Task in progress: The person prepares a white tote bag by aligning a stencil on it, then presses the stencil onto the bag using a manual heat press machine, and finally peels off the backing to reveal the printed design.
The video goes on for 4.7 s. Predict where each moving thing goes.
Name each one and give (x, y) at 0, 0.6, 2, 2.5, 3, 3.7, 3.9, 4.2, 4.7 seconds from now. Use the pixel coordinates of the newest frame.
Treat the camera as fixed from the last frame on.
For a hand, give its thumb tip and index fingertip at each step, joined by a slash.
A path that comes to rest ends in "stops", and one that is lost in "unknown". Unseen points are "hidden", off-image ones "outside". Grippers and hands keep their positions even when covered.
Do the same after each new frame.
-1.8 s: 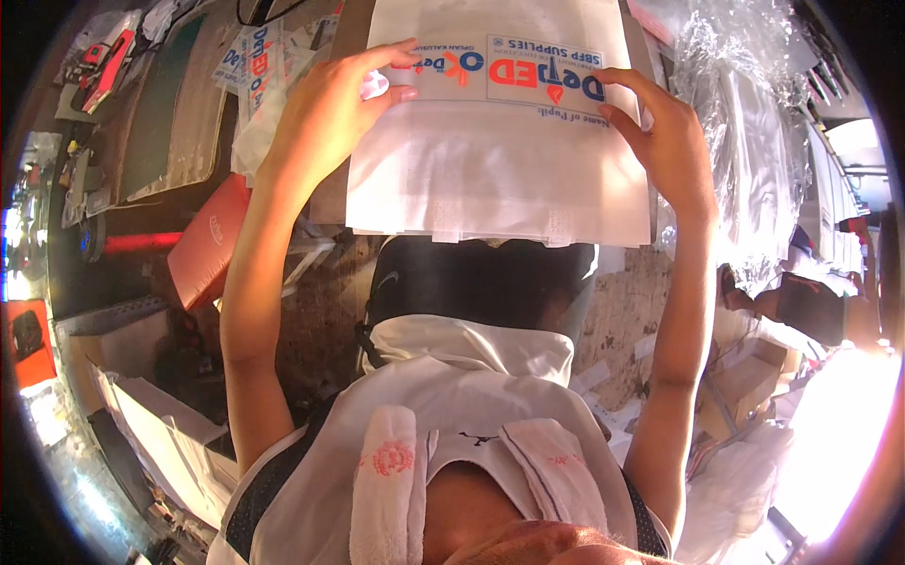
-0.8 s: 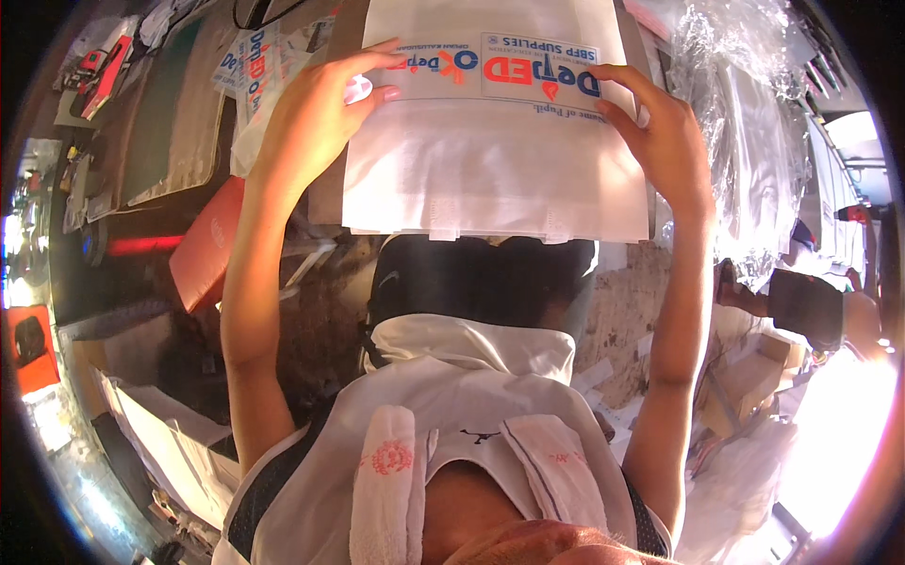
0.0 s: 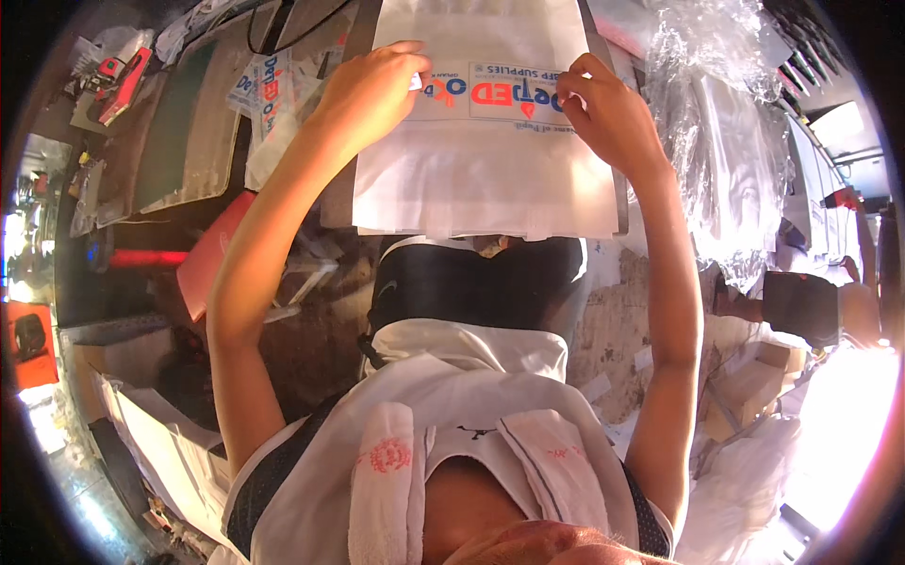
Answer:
red heat press lid with handle: hidden hidden (771, 18) (465, 93) (457, 119) (471, 138) (480, 138) (478, 132) (539, 108)
small folded white paper: (416, 82) hidden hidden hidden (389, 167) (486, 95) (486, 108) (476, 112) (453, 125)
small folded white paper: hidden (626, 121) (717, 357) hidden hidden hidden hidden hidden hidden
left hand: (402, 87)/(413, 80) outside outside unknown
right hand: (570, 98)/(565, 94) (608, 116)/(601, 104) (687, 340)/(673, 328) (704, 365)/(691, 355) (462, 82)/(482, 65) (497, 117)/(519, 114) (494, 127)/(514, 126) (488, 129)/(509, 132) (458, 145)/(478, 151)

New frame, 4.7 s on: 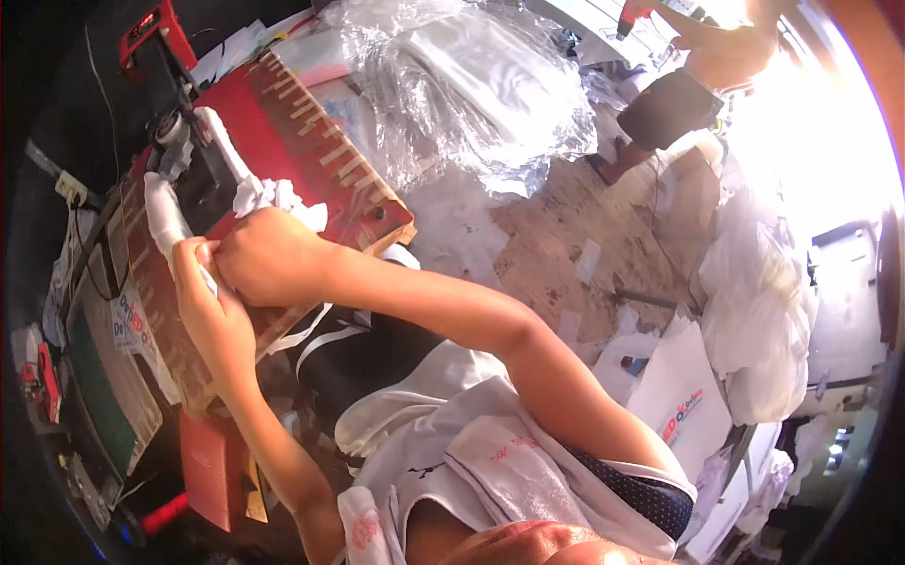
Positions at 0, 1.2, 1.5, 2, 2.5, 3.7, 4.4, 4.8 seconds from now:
red heat press lid with handle: (254, 212) (256, 212) (247, 219) (241, 228) (232, 233) (214, 243) (212, 243) (217, 236)

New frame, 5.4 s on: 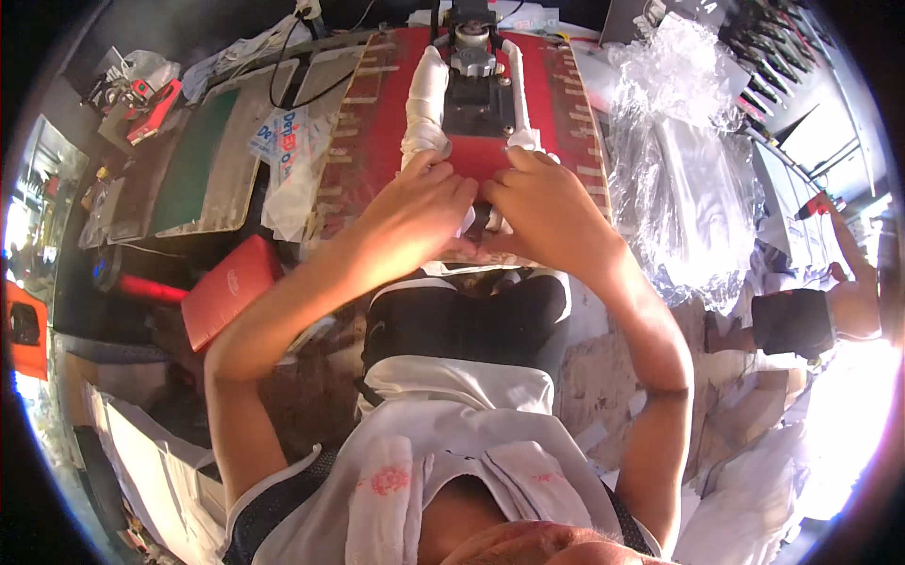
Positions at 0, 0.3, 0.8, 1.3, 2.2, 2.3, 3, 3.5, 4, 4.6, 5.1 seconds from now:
red heat press lid with handle: (470, 141) (471, 134) (469, 136) (467, 142) (464, 150) (468, 149) (466, 148) (463, 141) (486, 141) (498, 147) (498, 142)
left hand: (472, 244)/(458, 203) (464, 247)/(453, 205) outside unknown
right hand: (489, 243)/(502, 204) (492, 248)/(501, 202) outside unknown

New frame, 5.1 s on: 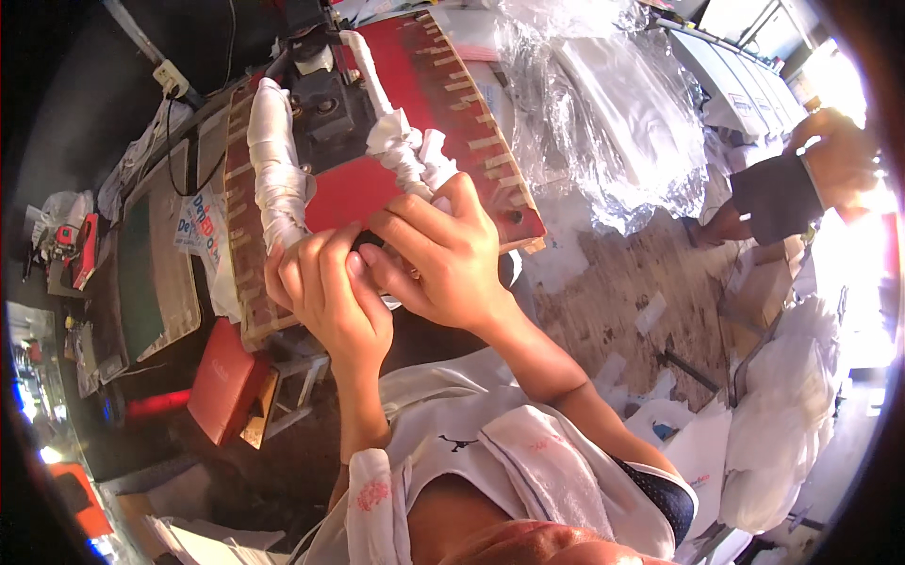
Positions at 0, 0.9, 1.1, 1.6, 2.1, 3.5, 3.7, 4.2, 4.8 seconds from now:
red heat press lid with handle: (361, 167) (328, 184) (322, 193) (303, 208) (318, 198) (344, 180) (342, 182) (336, 187) (333, 185)
left hand: (356, 252)/(354, 224) (371, 249)/(361, 228) (384, 245)/(364, 224) (392, 241)/(372, 229) (363, 261)/(355, 211) (363, 264)/(354, 225) (363, 266)/(352, 226) (369, 258)/(355, 220) (369, 256)/(357, 220)
right hand: (377, 255)/(385, 228) (388, 240)/(389, 219) (393, 231)/(392, 210) (400, 223)/(401, 205) (400, 244)/(383, 207) (397, 259)/(386, 221) stops

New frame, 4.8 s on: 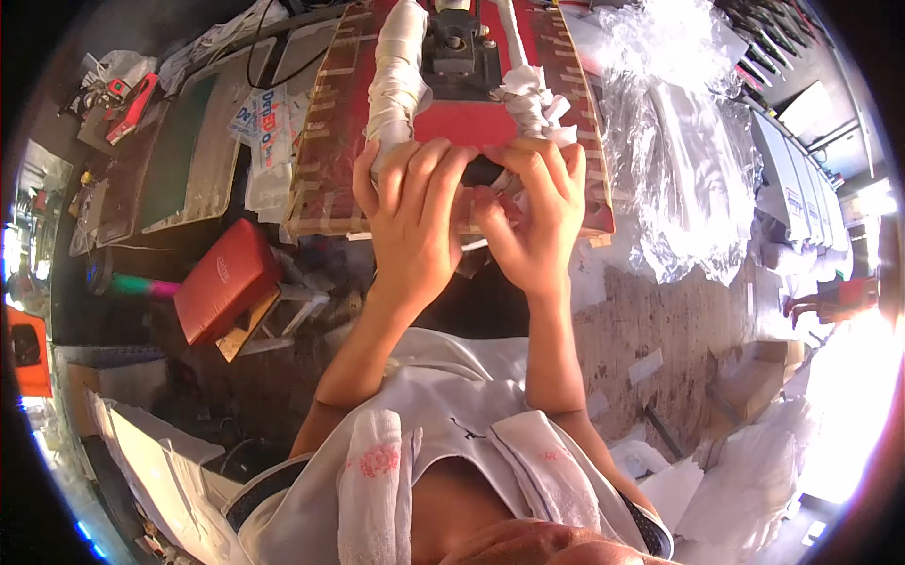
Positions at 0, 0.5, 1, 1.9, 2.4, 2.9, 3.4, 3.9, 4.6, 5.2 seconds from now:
red heat press lid with handle: (455, 110) (455, 115) (460, 113) (460, 113) (458, 113) (461, 116) (462, 118) (451, 121) outside outside
small folded white paper: hidden hidden hidden hidden hidden hidden hidden (416, 228) (466, 310) (497, 264)
small folded white paper: hidden hidden hidden hidden hidden hidden hidden (583, 191) (570, 296) (582, 293)
left hand: (457, 190)/(465, 150) (455, 195)/(462, 152) (454, 191)/(464, 150) (438, 206)/(460, 153) (441, 201)/(461, 150) (444, 195)/(467, 147) (443, 196)/(462, 150) (413, 220)/(436, 171) (456, 286)/(478, 281) (515, 262)/(522, 231)
right hand: (485, 197)/(496, 158) (484, 199)/(498, 162) (482, 199)/(497, 162) (488, 204)/(495, 161) (488, 204)/(495, 157) (490, 202)/(498, 156) (487, 203)/(492, 158) (526, 210)/(530, 156) (541, 292)/(533, 285) (554, 279)/(548, 272)

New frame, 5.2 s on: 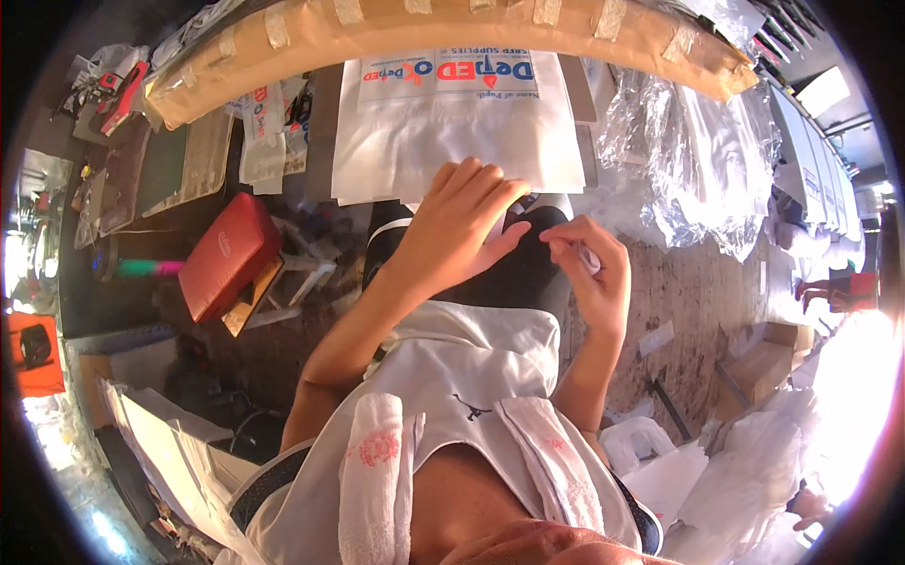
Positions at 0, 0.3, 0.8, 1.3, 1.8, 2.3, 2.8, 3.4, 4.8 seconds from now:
clear transfer film with DepED logo: (448, 73) (448, 73) (448, 73) (450, 75) (444, 73) (443, 75) (446, 75) (447, 75) (421, 72)
small folded white paper: (496, 226) (499, 178) (500, 105) (513, 102) (505, 100) (485, 83) (470, 94) hidden (384, 92)
small folded white paper: (590, 258) (615, 216) (573, 165) (571, 160) (571, 154) (573, 151) (577, 143) (529, 95) (472, 83)
left hand: (516, 224)/(522, 190) (513, 196)/(515, 179) (517, 116)/(515, 104) (533, 113)/(518, 103) (522, 99)/(510, 94) (505, 80)/(493, 80) (500, 87)/(495, 84) (459, 123)/(477, 109) (389, 69)/(391, 45)
right hand: (559, 243)/(552, 235) (594, 194)/(590, 172) (564, 150)/(555, 129) (564, 150)/(550, 128) (565, 146)/(552, 126) (566, 144)/(552, 127) (587, 117)/(588, 104) (519, 97)/(517, 85) (480, 73)/(480, 66)

